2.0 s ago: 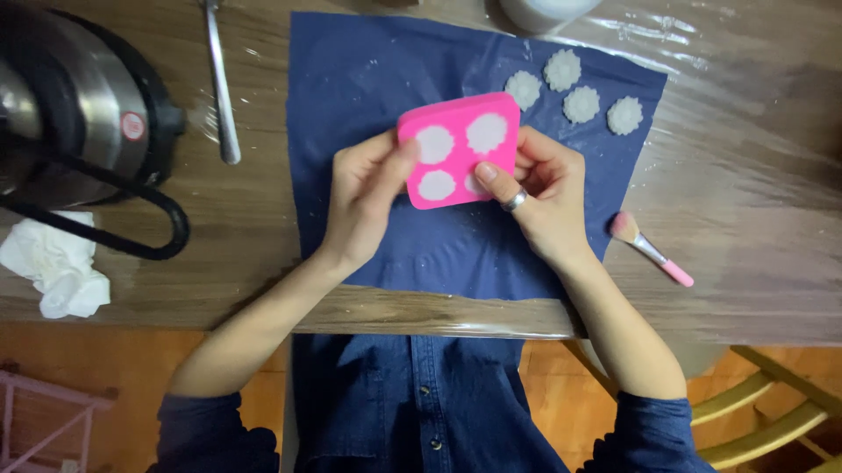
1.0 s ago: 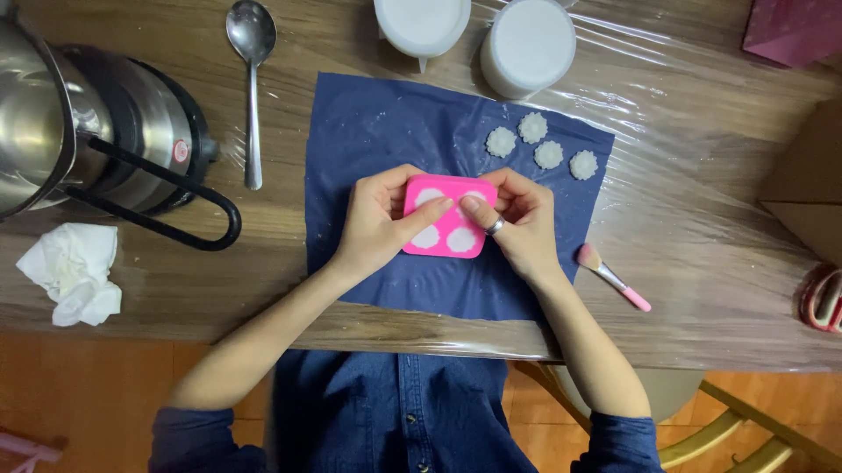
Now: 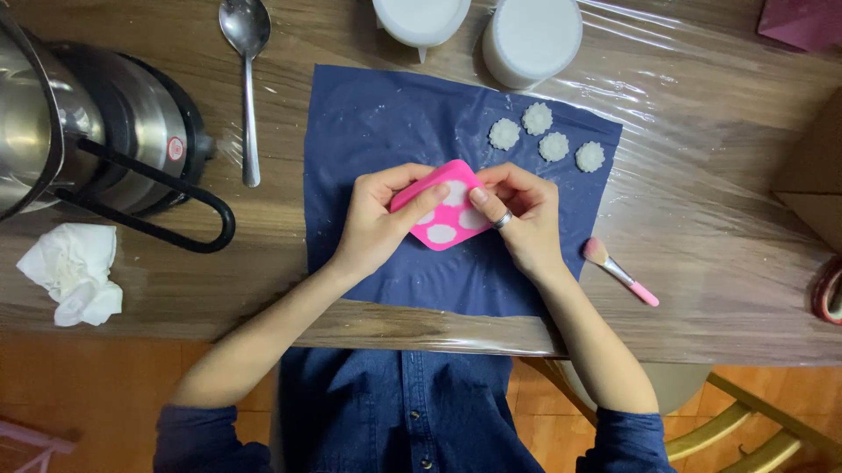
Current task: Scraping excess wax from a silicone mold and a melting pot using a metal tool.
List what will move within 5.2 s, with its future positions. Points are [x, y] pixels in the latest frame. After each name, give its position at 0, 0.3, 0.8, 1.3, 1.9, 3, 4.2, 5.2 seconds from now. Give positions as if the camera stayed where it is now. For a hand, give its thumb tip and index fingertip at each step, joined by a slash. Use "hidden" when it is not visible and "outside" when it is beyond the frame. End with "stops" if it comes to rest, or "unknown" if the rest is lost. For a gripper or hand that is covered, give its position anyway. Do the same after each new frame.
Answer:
pink silicone mold: [445, 205] [443, 214] [444, 190] [446, 200] [447, 202] [448, 202] [473, 206] [459, 213]
left hand: [447, 191]/[453, 188] [457, 207]/[454, 187] [439, 185]/[428, 156] [449, 191]/[448, 184] [448, 190]/[449, 185] [448, 183]/[451, 186] [440, 177]/[453, 181] [453, 192]/[456, 177]
right hand: [471, 188]/[469, 184] [467, 190]/[465, 183] [468, 185]/[464, 179] [458, 195]/[461, 184] [459, 196]/[463, 186] [465, 192]/[465, 188] [503, 169]/[494, 184] [477, 186]/[470, 186]

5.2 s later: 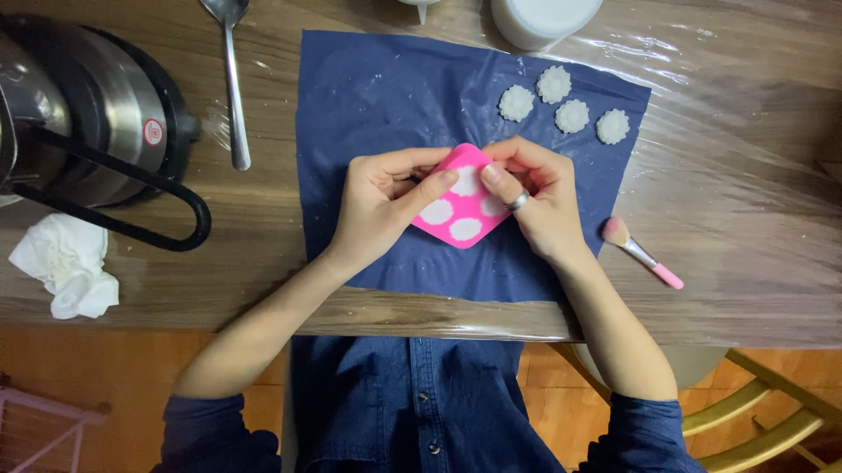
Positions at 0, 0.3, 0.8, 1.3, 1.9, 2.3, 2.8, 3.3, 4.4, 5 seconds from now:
pink silicone mold: [464, 196] [465, 195] [465, 196] [453, 160] [459, 184] [459, 185] [461, 184] [460, 185] [438, 165] [444, 182]
left hand: [457, 173]/[461, 155] [455, 170]/[459, 155] [456, 172]/[459, 156] [428, 149]/[427, 134] [455, 173]/[454, 148] [448, 165]/[456, 152] [459, 183]/[458, 150] [452, 169]/[458, 153] [434, 159]/[423, 138] [444, 166]/[436, 163]
right hand: [485, 165]/[477, 165] [490, 160]/[481, 170] [491, 162]/[481, 169] [470, 177]/[468, 154] [477, 165]/[475, 177] [474, 162]/[476, 180] [475, 160]/[476, 180] [473, 161]/[475, 181] [528, 150]/[482, 141] [460, 187]/[467, 173]

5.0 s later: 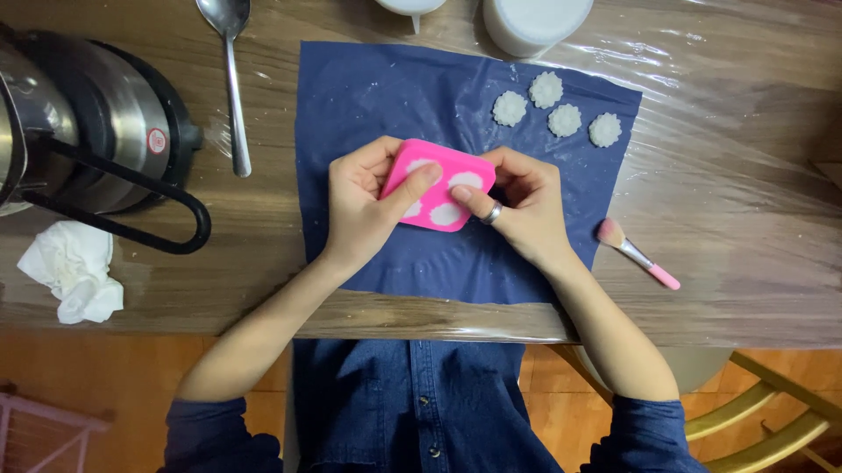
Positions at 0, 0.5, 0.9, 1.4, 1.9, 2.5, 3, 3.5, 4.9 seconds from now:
pink silicone mold: [439, 185] [441, 195] [433, 192] [422, 187] [422, 183] [428, 181] [423, 181] [422, 193] [390, 151]
left hand: [438, 169]/[431, 167] [448, 185]/[439, 161] [444, 182]/[423, 158] [438, 174]/[420, 144] [430, 183]/[414, 158] [428, 180]/[414, 102] [430, 178]/[414, 99] [424, 156]/[430, 153] [393, 128]/[376, 82]
right hand: [455, 191]/[462, 176] [455, 181]/[460, 187] [494, 147]/[470, 174] [436, 213]/[442, 212] [443, 204]/[450, 196] [453, 196]/[452, 175] [443, 206]/[451, 195] [456, 180]/[457, 216] [470, 209]/[458, 201]

